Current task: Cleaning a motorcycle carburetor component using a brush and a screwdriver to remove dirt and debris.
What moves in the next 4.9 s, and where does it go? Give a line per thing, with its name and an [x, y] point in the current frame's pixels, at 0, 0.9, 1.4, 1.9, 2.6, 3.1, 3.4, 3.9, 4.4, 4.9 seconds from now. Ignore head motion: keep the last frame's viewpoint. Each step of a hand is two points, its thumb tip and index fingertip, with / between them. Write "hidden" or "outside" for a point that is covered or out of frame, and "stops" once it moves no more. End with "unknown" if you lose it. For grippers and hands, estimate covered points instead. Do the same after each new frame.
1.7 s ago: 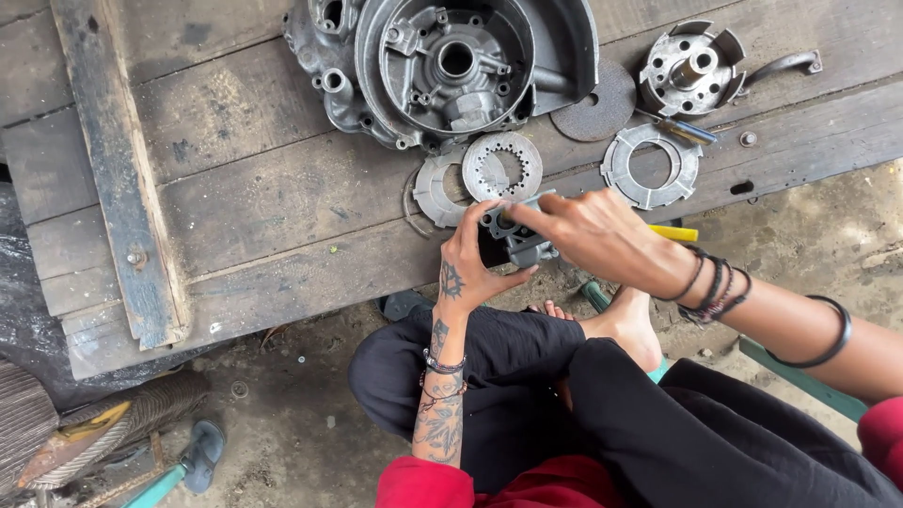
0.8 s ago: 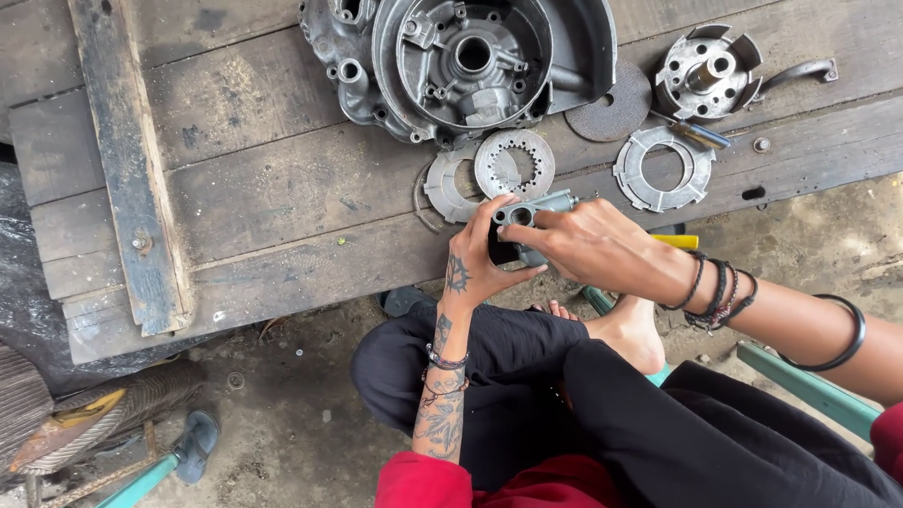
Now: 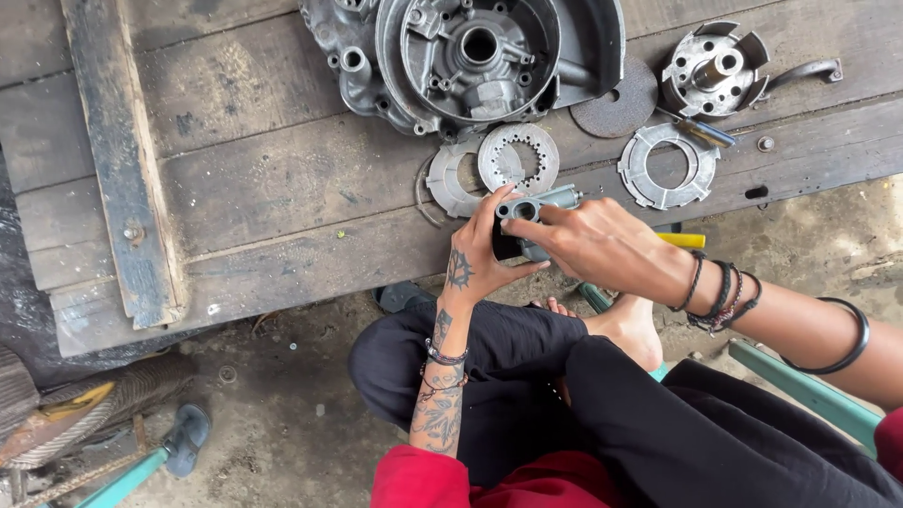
long flat yellow blade tool: [667, 238] [673, 248] [689, 241] [667, 238] [701, 233] [690, 238] [694, 243] [697, 231] [675, 214] [696, 228]
right hand: [549, 235]/[508, 221] [556, 239]/[518, 226] [566, 228]/[538, 226] [555, 234]/[514, 227] [570, 214]/[552, 213] [566, 218]/[538, 214] [566, 220]/[545, 220] [567, 219]/[552, 214] [545, 211]/[529, 208] [563, 217]/[540, 194]

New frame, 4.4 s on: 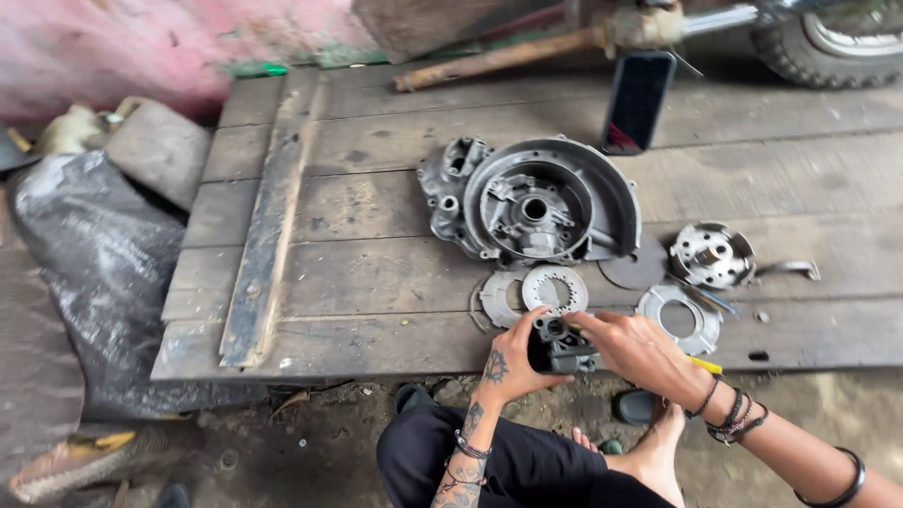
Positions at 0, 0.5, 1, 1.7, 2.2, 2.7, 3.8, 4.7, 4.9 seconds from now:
long flat yellow blade tool: [697, 364] [716, 383] [709, 389] [706, 370] [702, 386] [698, 380] [715, 380] [686, 381] [696, 357]
left hand: [576, 377]/[553, 303] [585, 385]/[568, 310] stops
right hand: [588, 335]/[575, 330] [601, 347]/[585, 323] [609, 352]/[584, 336] [606, 331]/[580, 320] [609, 343]/[577, 319] [600, 345]/[566, 322] [608, 335]/[580, 319] [594, 338]/[559, 318] [606, 323]/[583, 301]

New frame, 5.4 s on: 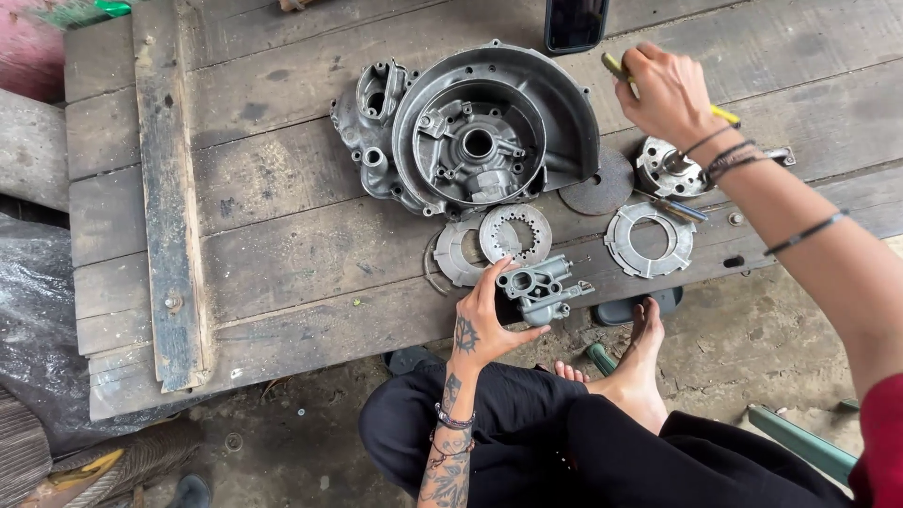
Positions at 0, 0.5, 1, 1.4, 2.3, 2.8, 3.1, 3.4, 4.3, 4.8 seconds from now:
long flat yellow blade tool: [674, 92] [624, 57] [660, 124] [631, 254] [632, 270] [632, 290] [635, 299] [636, 298] [662, 304] [655, 297]
right hand: [624, 80]/[633, 81] [573, 51]/[588, 51] [515, 133]/[538, 70] [532, 261]/[521, 236] [534, 274]/[533, 269] [541, 289]/[533, 280] [538, 298]/[537, 293] [539, 304]/[539, 296] [580, 294]/[529, 276] [574, 290]/[524, 273]

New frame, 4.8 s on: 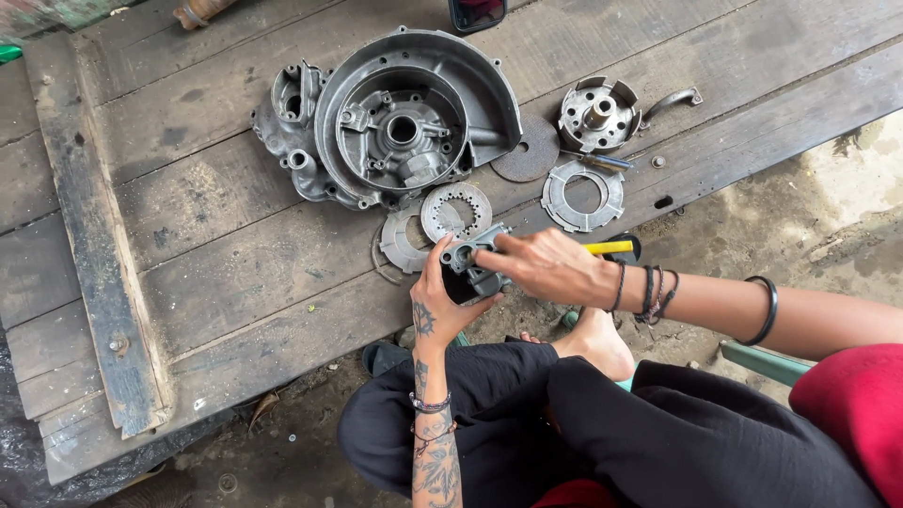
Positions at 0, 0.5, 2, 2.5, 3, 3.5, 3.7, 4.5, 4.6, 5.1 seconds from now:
long flat yellow blade tool: [594, 248] [593, 241] [593, 255] [595, 251] [597, 240] [601, 239] [614, 248] [612, 250] [611, 239] [611, 240]
right hand: [519, 257]/[469, 250] [516, 252]/[468, 247] [514, 268]/[468, 265] [511, 268]/[471, 261] [514, 255]/[478, 252] [516, 257]/[481, 254] [527, 266]/[495, 262] stops

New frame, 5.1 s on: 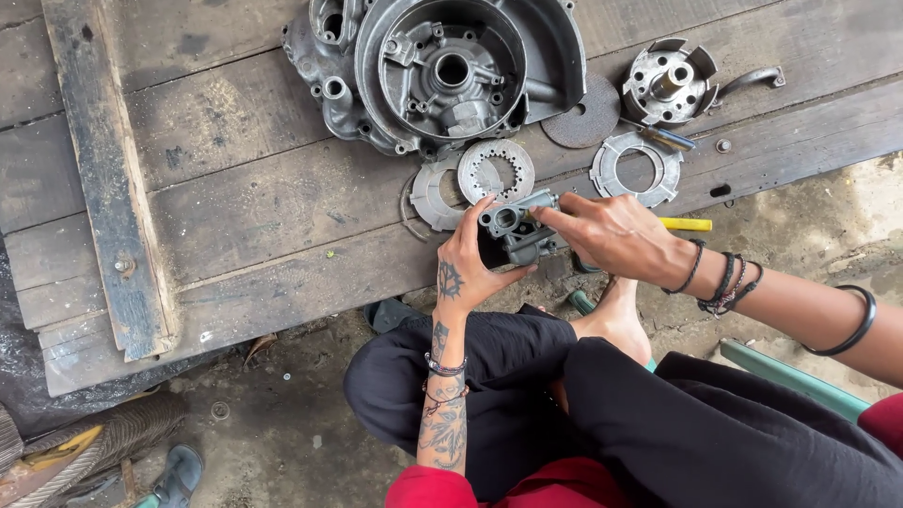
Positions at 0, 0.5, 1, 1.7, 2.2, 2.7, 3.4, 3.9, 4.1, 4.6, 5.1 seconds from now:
grey metal carburetor body: [519, 229] [518, 230] [517, 227] [517, 226] [517, 225] [519, 227] [521, 229] [522, 230] [511, 259] [446, 473] outside
long flat yellow blade tool: [670, 223] [666, 234] [659, 231] [644, 211] [649, 210] [640, 228] [589, 190] [579, 185] [581, 202] outside outside
left hand: [538, 266]/[493, 194] [538, 266]/[494, 195] [536, 266]/[491, 194] [537, 265]/[493, 194] [540, 266]/[494, 194] [531, 265]/[492, 195] [539, 267]/[490, 189] [542, 266]/[495, 191] [540, 304]/[442, 220] outside/[390, 397] outside
right hand: [566, 227]/[540, 226] [566, 232]/[536, 232] [562, 241]/[525, 237] [558, 239]/[532, 248] [561, 239]/[535, 249] [555, 253]/[527, 261] [569, 218]/[569, 182] [553, 197]/[567, 201] [551, 211]/[565, 225] outside outside

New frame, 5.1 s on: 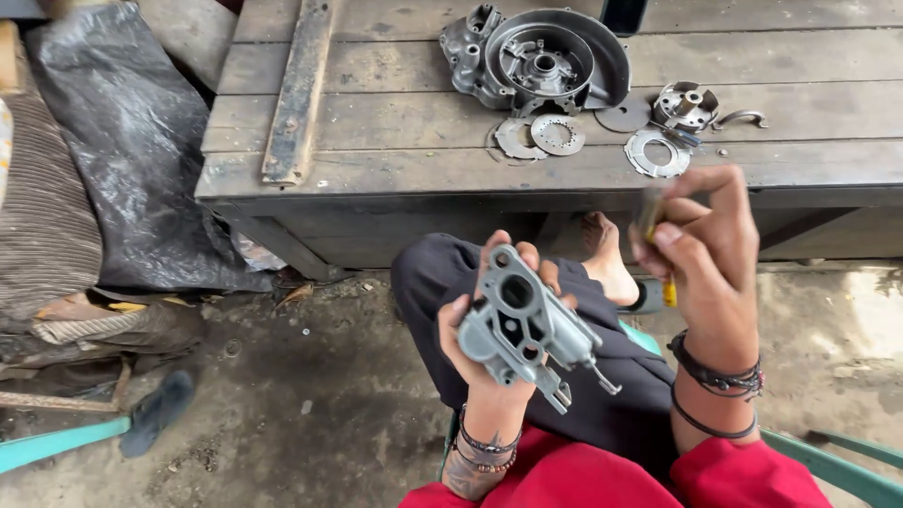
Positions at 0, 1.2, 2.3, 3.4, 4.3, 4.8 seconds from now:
grey metal carburetor body: [525, 325] [566, 338] [564, 352] [551, 354] [539, 328] [544, 333]
long flat yellow blade tool: [660, 254] [704, 263] [708, 261] [693, 281] [661, 254] [675, 254]
left hand: [463, 296]/[501, 241] [493, 318]/[541, 270] [482, 336]/[531, 281] [472, 334]/[508, 278] [462, 315]/[498, 263] [467, 318]/[507, 266]
right hand: [660, 228]/[670, 204] [647, 316]/[636, 305] [645, 308]/[619, 308] [629, 318]/[584, 317] [593, 282]/[571, 293] [611, 286]/[589, 307]

